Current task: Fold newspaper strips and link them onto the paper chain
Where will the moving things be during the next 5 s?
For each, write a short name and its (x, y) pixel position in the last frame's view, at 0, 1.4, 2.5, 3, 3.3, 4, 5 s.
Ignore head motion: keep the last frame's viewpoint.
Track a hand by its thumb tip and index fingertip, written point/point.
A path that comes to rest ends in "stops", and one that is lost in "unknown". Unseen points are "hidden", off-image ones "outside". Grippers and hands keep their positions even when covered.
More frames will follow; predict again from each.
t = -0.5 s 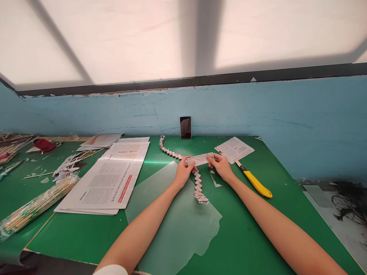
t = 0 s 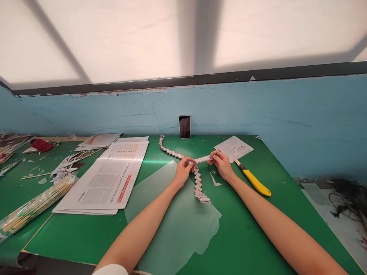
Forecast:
left hand: (195, 162)/(195, 163) (200, 165)/(202, 168) (202, 167)/(202, 176) (200, 164)/(203, 171) (198, 161)/(200, 162) (200, 166)/(203, 164) (202, 167)/(204, 168)
right hand: (212, 155)/(211, 157) (205, 158)/(206, 164) (202, 162)/(198, 163) (212, 154)/(207, 157) (210, 155)/(207, 157) (213, 155)/(212, 157) (207, 159)/(206, 164)

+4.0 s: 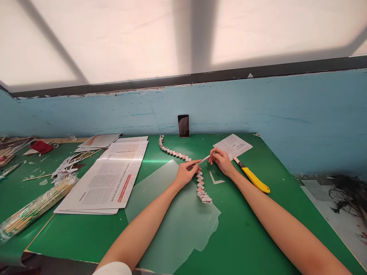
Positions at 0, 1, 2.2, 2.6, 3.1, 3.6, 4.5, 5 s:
newspaper strip: (204, 160) (202, 162) (203, 160) (203, 161) (205, 161) (204, 159) (200, 168) (201, 164)
left hand: (199, 165)/(202, 162) (201, 165)/(203, 167) (200, 163)/(203, 168) (201, 164)/(202, 169) (201, 165)/(201, 172) (200, 164)/(201, 171) (202, 167)/(204, 171) (203, 167)/(206, 168)
right hand: (212, 154)/(210, 156) (205, 158)/(205, 162) (208, 153)/(209, 160) (206, 157)/(204, 160) (202, 160)/(197, 164) (208, 154)/(200, 157) (204, 164)/(192, 157) (203, 161)/(197, 152)

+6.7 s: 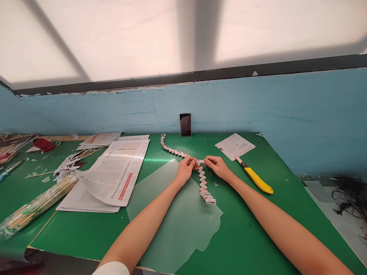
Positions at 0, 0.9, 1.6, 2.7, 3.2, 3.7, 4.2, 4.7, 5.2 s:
left hand: (198, 159)/(198, 162) (196, 158)/(197, 163) (198, 159)/(198, 164) (200, 162)/(199, 164) (200, 161)/(199, 165) (200, 161)/(202, 165) (202, 166)/(204, 171) (202, 164)/(203, 171) (201, 164)/(202, 170)
right hand: (204, 160)/(207, 168) (203, 161)/(209, 170) (201, 164)/(209, 172) (203, 163)/(200, 162) (202, 162)/(202, 163) stops

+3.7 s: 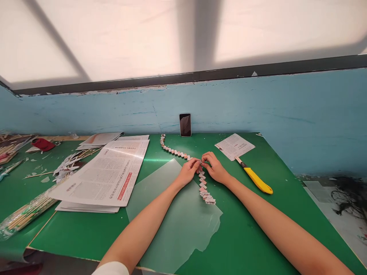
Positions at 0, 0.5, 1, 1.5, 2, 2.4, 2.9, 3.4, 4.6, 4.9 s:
newspaper strip: (201, 162) (201, 160) (202, 157) (197, 158) (194, 157) (194, 157) (196, 158) (193, 156) (196, 158) (200, 160)
left hand: (200, 161)/(202, 165) (202, 167)/(204, 171) (201, 164)/(203, 171) (201, 164)/(201, 170) (198, 160)/(197, 165) (198, 160)/(197, 165) (200, 163)/(198, 166) (198, 160)/(196, 163) (202, 164)/(200, 168) (205, 168)/(204, 172)

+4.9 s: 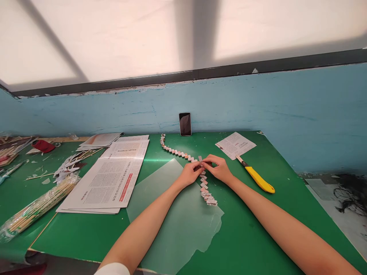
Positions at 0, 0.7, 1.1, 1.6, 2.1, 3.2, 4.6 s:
left hand: (205, 167)/(205, 171) (204, 164)/(204, 170) (203, 165)/(204, 169) (201, 163)/(202, 169) (201, 161)/(201, 169) (204, 164)/(204, 173) (201, 161)/(200, 159)

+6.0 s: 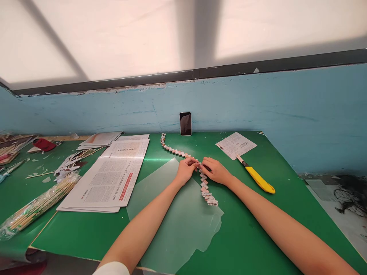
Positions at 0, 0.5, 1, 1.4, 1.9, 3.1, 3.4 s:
newspaper strip: (200, 164) (199, 163) (209, 150) (209, 151) stops
left hand: (201, 163)/(198, 163) (201, 162)/(199, 163) (204, 168)/(207, 157) (211, 181)/(214, 183) (199, 160)/(201, 163) (207, 182)/(211, 181) (209, 184)/(213, 184)
right hand: (201, 166)/(204, 172) (202, 165)/(203, 171) (213, 151)/(208, 153) (213, 150)/(209, 154) stops

